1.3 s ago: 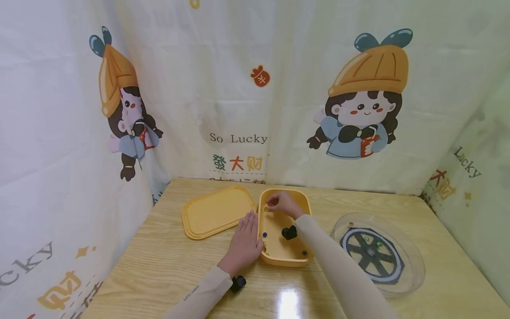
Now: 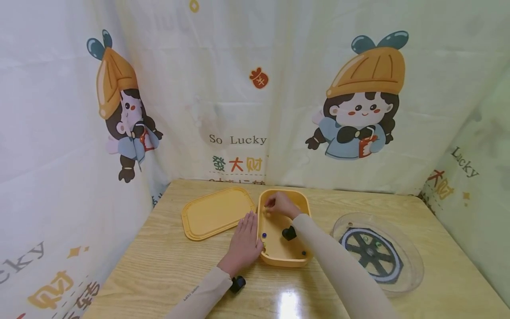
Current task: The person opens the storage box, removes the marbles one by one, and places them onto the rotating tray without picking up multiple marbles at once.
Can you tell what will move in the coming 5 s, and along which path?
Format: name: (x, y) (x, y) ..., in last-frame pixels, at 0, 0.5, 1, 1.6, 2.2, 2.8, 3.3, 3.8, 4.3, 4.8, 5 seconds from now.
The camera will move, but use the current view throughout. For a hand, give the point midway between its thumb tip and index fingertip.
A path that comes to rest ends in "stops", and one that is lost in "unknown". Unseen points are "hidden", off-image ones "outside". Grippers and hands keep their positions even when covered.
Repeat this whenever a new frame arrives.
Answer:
yellow glass marble: (265, 209) (274, 208) (291, 212) (335, 222) (342, 238) stops
right hand: (266, 211) (273, 211) (291, 216) (336, 226) (344, 242) (340, 246) (339, 247) (341, 245) (342, 226) (323, 215) (311, 214)

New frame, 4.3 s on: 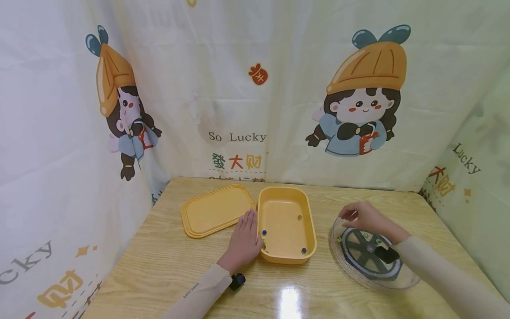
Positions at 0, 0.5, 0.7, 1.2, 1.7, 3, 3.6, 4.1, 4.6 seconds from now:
right hand: (342, 224) (323, 213) (311, 212) (282, 216) (268, 226) (263, 238) (263, 240) (264, 240) (269, 230)

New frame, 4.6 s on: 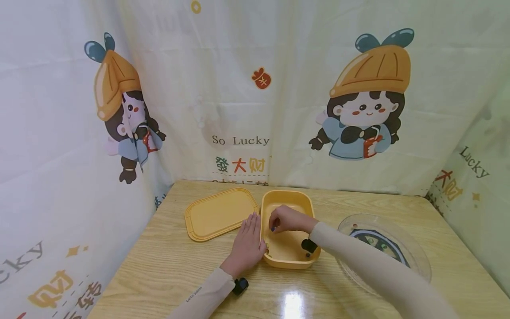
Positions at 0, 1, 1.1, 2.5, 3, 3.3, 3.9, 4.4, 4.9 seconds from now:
blue glass marble: (273, 229) (313, 216) (317, 217) (364, 238) (361, 251) stops
right hand: (272, 234) (313, 222) (318, 222) (365, 244) (363, 256) (363, 258) (363, 258) (358, 233) (323, 219)

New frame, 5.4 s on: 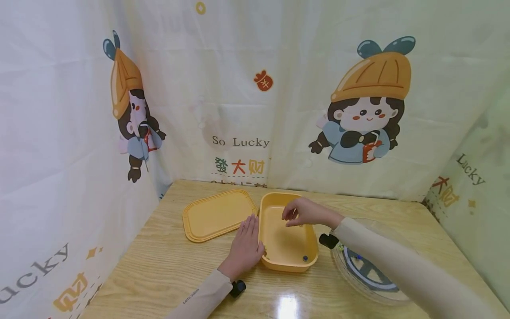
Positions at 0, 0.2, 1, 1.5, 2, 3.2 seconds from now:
yellow-green glass marble: (265, 248) (265, 248) (265, 248) (265, 246) (266, 248) (276, 233)
right hand: (285, 226) (275, 228) (265, 242) (265, 249) (265, 254) (276, 237)

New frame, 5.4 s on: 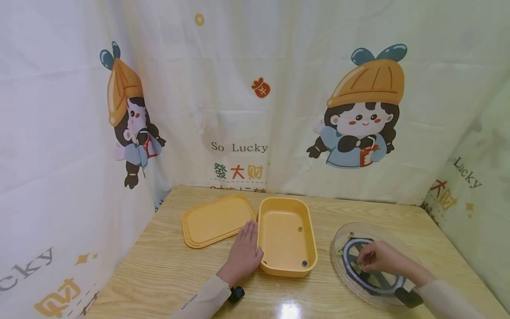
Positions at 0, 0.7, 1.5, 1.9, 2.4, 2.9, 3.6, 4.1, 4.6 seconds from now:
amber glass marble: (265, 262) (265, 262) (265, 262) (265, 262) (265, 262) (265, 262) (264, 256) stops
right hand: (363, 272) (364, 277) (367, 264) (337, 238) (294, 232) (272, 247) (264, 261) (265, 260) (263, 255)

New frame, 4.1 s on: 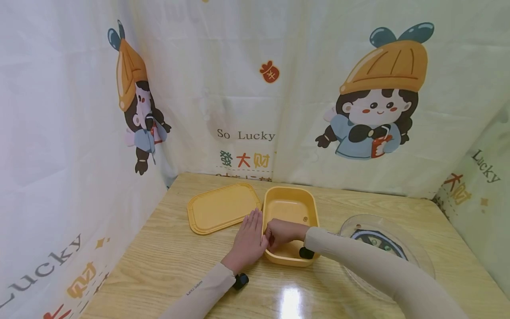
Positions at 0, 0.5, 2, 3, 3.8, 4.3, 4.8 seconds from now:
amber glass marble: (269, 246) (269, 243) (319, 210) (380, 229) stops
right hand: (270, 252) (268, 246) (321, 213) (382, 231) (382, 236) (384, 234) (363, 215)

